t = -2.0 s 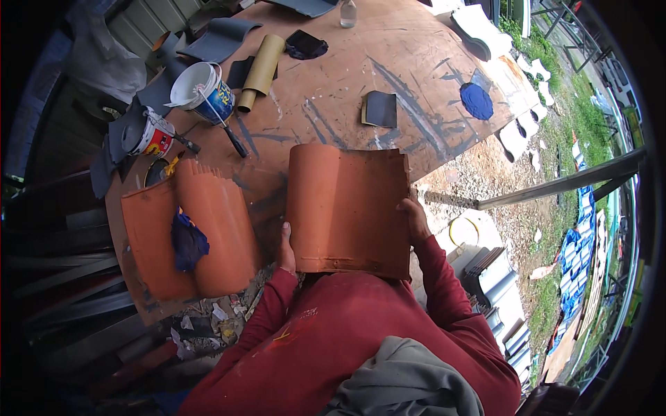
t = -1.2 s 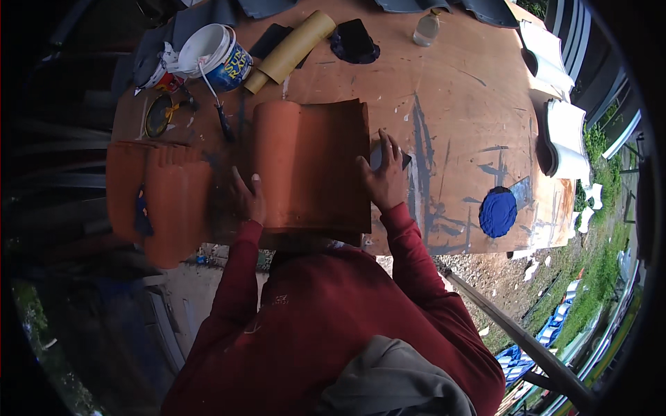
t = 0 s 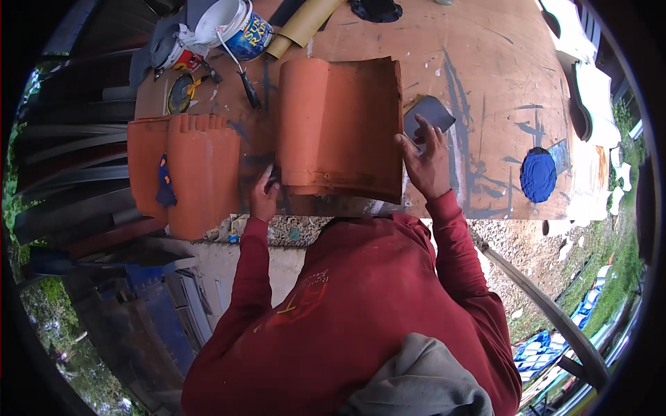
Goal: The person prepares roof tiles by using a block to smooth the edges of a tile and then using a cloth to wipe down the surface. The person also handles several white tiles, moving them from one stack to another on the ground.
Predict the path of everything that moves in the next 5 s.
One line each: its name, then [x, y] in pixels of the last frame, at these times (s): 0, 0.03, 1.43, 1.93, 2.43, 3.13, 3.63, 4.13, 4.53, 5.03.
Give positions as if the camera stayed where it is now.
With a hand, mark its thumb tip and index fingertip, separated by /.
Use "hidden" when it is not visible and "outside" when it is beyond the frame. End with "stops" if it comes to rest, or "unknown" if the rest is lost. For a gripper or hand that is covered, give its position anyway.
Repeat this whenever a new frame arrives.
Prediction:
terracotta roof tile: [339, 127] [339, 127] [305, 99] [312, 102] [339, 96] [322, 167] [321, 134] [288, 155] [278, 164] [278, 134]
round blue cloth: [538, 175] [538, 175] [538, 175] [541, 173] [482, 119] [511, 139] stops
navy and orange cloth: [164, 183] [164, 183] [164, 183] [164, 183] [164, 183] [164, 183] [160, 179] [157, 106] [209, 75] [463, 81]
left hand: [283, 179]/[277, 157] [281, 178]/[274, 157] [273, 35]/[272, 15] [262, 60]/[260, 53] [281, 49]/[268, 50] [372, 90]/[331, 99] [154, 179]/[154, 182] [147, 109]/[152, 101] [145, 124]/[182, 52] [213, 126]/[231, 137]
right hand: [406, 136]/[424, 115] [399, 141]/[418, 118] [320, 176]/[316, 186] [532, 173]/[551, 175] [502, 131]/[497, 125] [360, 105]/outside [265, 50]/[268, 8] [204, 97]/[256, 2] [197, 66]/[226, 30] [441, 76]/[462, 54]

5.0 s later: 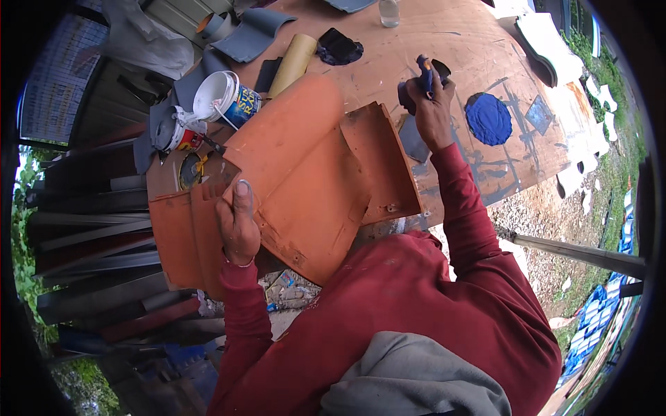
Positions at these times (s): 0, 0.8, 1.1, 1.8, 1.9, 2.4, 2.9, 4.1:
terracotta roof tile: [297, 177] [308, 157] [319, 146] [314, 154] [316, 147] [326, 152] [320, 150] [335, 159]
navy and orange cloth: [425, 83] [356, 134] [314, 140] [342, 223] [339, 170] [367, 169] [341, 217] [336, 156]
left hand: [241, 181]/[257, 191] [238, 166]/[222, 150] [233, 86]/[258, 88] [247, 79]/[265, 80] [256, 67]/[283, 72] [270, 73]/[290, 74] [254, 68]/[274, 76] [294, 138]/[304, 115]
right hand: [407, 88]/[416, 62] [354, 155]/[354, 134] [303, 177]/[293, 146] [357, 229]/[335, 220] [354, 196]/[335, 175] [376, 203]/[358, 186] [358, 227]/[344, 212] [336, 162]/[337, 145]

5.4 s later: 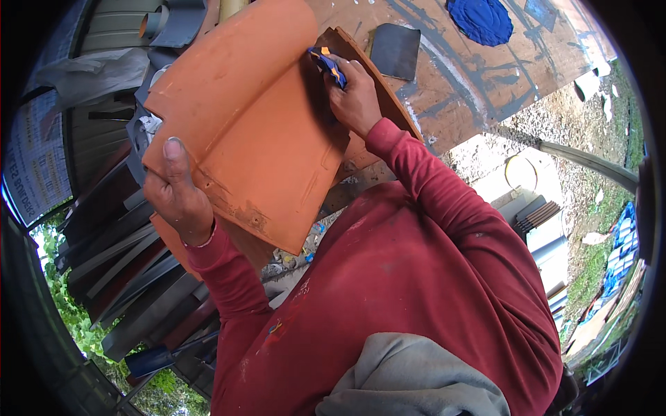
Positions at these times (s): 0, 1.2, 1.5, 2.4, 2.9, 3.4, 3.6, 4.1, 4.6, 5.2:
terracotta roof tile: [250, 125] [257, 120] [256, 126] [257, 139] [257, 135] [254, 132] [258, 128] [245, 125] [244, 132] [251, 120]
navy and orange cloth: [328, 67] [324, 76] [325, 87] [323, 95] [328, 95] [327, 86] [323, 33] [315, 60] [327, 96] [206, 150]
left hand: [168, 143]/[175, 118] [197, 189]/[190, 158] [193, 194]/[183, 162] [186, 203]/[179, 177] [191, 202]/[185, 177] [198, 212]/[189, 183] [207, 220]/[196, 189] [196, 195]/[189, 166] [178, 170]/[176, 143] [137, 123]/[164, 96]
right hand: [332, 78]/[330, 63] [336, 85]/[331, 72] [335, 97]/[327, 83] [332, 91]/[330, 90] [330, 94]/[338, 95] [327, 82]/[320, 84] [318, 25]/[307, 32] [311, 78]/[306, 56] [340, 109]/[327, 92] [230, 179]/[194, 154]

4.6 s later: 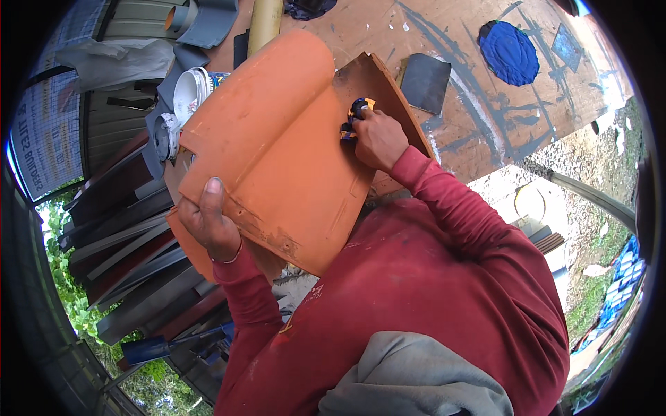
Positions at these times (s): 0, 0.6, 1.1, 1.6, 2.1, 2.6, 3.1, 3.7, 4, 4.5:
terracotta roof tile: [279, 154] [293, 139] [298, 141] [312, 171] [299, 165] [308, 170] [298, 143] [301, 139] [313, 146] [321, 134]
navy and orange cloth: [356, 120] [240, 169] [272, 141] [264, 96] [231, 94] [233, 100] [297, 212] [373, 141] [415, 182] [415, 182]
left hand: [210, 184]/[209, 156] [171, 132]/[199, 105] [179, 133]/[217, 114] [211, 158]/[238, 139] [220, 177]/[241, 166] [241, 196]/[254, 173] [201, 64]/[222, 78] [209, 26]/[245, 37] [293, 55]/[257, 70] [284, 199]/[233, 199]
right hand: [368, 134]/[356, 115] [262, 198]/[230, 172] [294, 166]/[264, 138] [285, 110]/[259, 86] [259, 102]/[234, 78] [264, 100]/[239, 79] [319, 233]/[285, 219] [390, 159]/[382, 149] [407, 142]/[410, 103] [352, 132]/[339, 37]

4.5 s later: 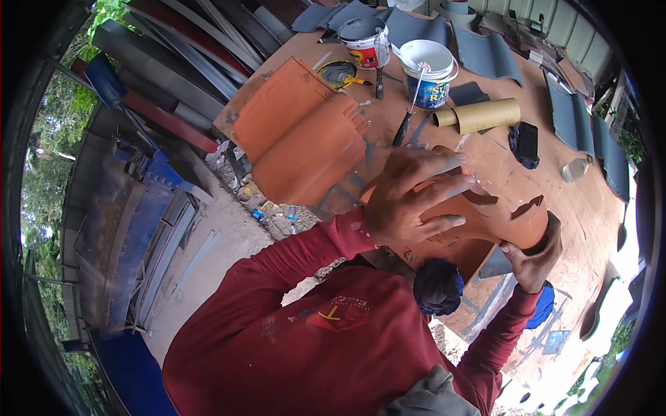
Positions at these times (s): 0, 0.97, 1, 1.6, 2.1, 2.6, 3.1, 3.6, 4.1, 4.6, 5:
terracotta roof tile: [468, 213] [398, 119] [379, 115] [277, 117] [279, 117] [330, 141] stops
terracotta roof tile: [458, 255] [458, 255] [458, 255] [458, 255] [458, 255] [458, 255] [431, 214] [429, 211] [426, 211] [436, 182] [456, 192]
navy and orange cloth: [438, 287] [438, 287] [438, 287] [438, 287] [438, 287] [438, 287] [437, 278] [435, 282] [422, 279] [414, 251] [423, 254]
left hand: [450, 221]/[453, 187] [340, 53]/[343, 56] [333, 43]/[334, 51] [276, 75]/[267, 83] [299, 76]/[308, 68] [349, 213]/[353, 196] [386, 230]/[381, 233] [379, 229]/[377, 232] [389, 209]/[390, 205] [441, 151]/[443, 140] [500, 151]/[488, 153]
right hand: [501, 248]/[540, 213] [506, 249]/[515, 216] [488, 228]/[493, 200] [318, 144]/[340, 170] [300, 162]/[323, 176] [448, 275]/[472, 278] [450, 272]/[469, 274] [451, 270]/[465, 268] [454, 273]/[460, 280] [416, 264]/[452, 247] [406, 276]/[429, 255]

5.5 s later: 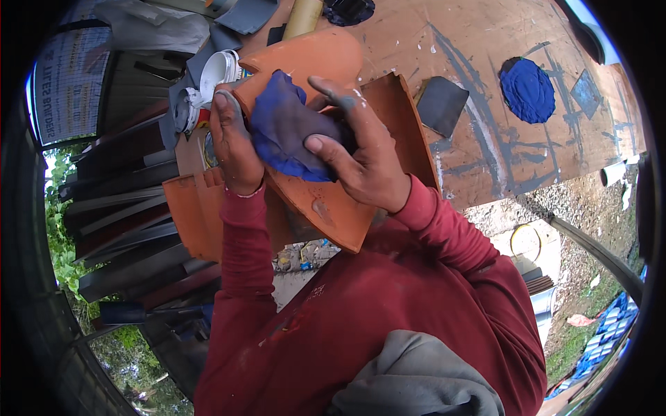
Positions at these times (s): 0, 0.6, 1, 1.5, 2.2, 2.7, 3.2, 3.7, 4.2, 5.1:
terracotta roof tile: [312, 135] [326, 117] [329, 116] [326, 117] [316, 130] [321, 138] [315, 149] [318, 151] [313, 134] [306, 134]
navy and orange cloth: [291, 130] [289, 142] [290, 144] [306, 184] [351, 108] [338, 119] [305, 91] [284, 82] [372, 80] [357, 95]
left hand: [210, 97]/[245, 87] [250, 56]/[274, 53] [249, 53]/[273, 47] [256, 60]/[268, 52] [239, 86]/[257, 73] [260, 150]/[267, 116] [280, 177]/[278, 147] [278, 180]/[278, 149] [265, 171]/[268, 138] [239, 160]/[236, 124]
right hand: [314, 141]/[314, 98] [317, 171]/[282, 155] [327, 184]/[292, 167] [332, 207]/[300, 184] [351, 121]/[357, 100] [345, 124]/[351, 107] [318, 124]/[317, 91] [299, 87]/[297, 68] [373, 89]/[373, 84] [359, 106]/[361, 99]

